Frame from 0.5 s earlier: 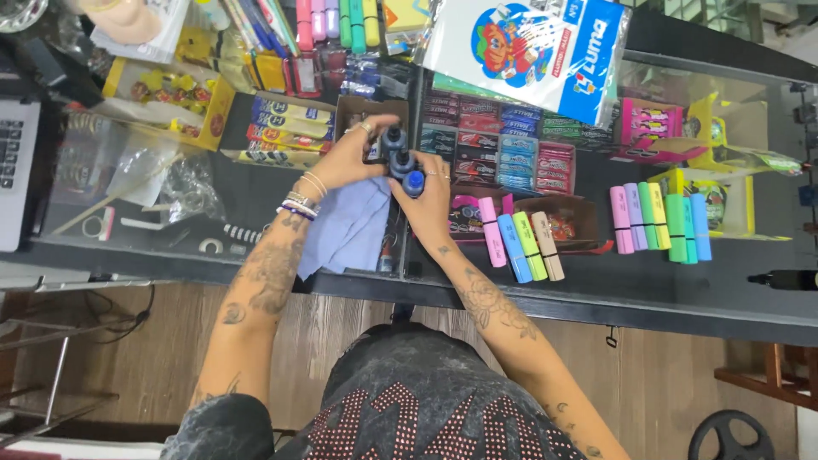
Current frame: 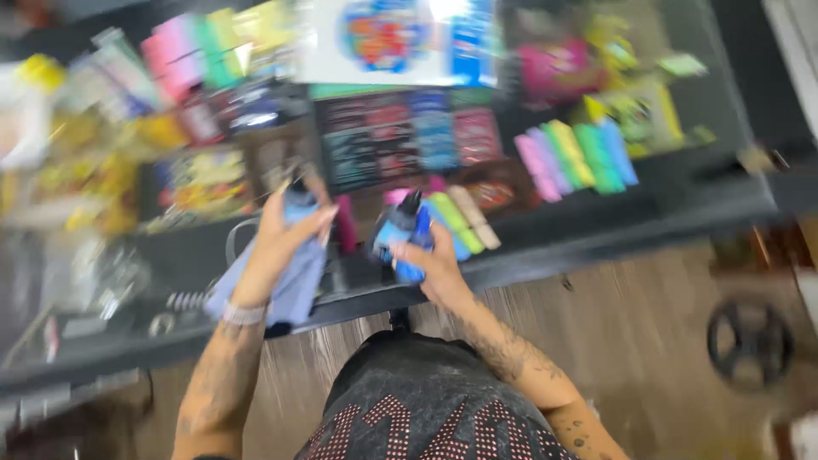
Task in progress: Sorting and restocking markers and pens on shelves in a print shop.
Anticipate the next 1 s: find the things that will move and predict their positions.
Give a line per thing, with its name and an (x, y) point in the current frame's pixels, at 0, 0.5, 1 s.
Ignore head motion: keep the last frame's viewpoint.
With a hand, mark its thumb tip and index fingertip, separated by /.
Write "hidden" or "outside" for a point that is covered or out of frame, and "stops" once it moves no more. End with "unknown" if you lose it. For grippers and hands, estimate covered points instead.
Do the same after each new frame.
black-capped ink bottle: (299, 203) outside outside
black-capped ink bottle: (397, 227) (666, 457) outside
blue-capped ink bottle: (415, 250) outside outside
left hand: (336, 224)/(330, 199) outside outside
right hand: (389, 249)/(401, 225) (632, 454)/(643, 440) outside

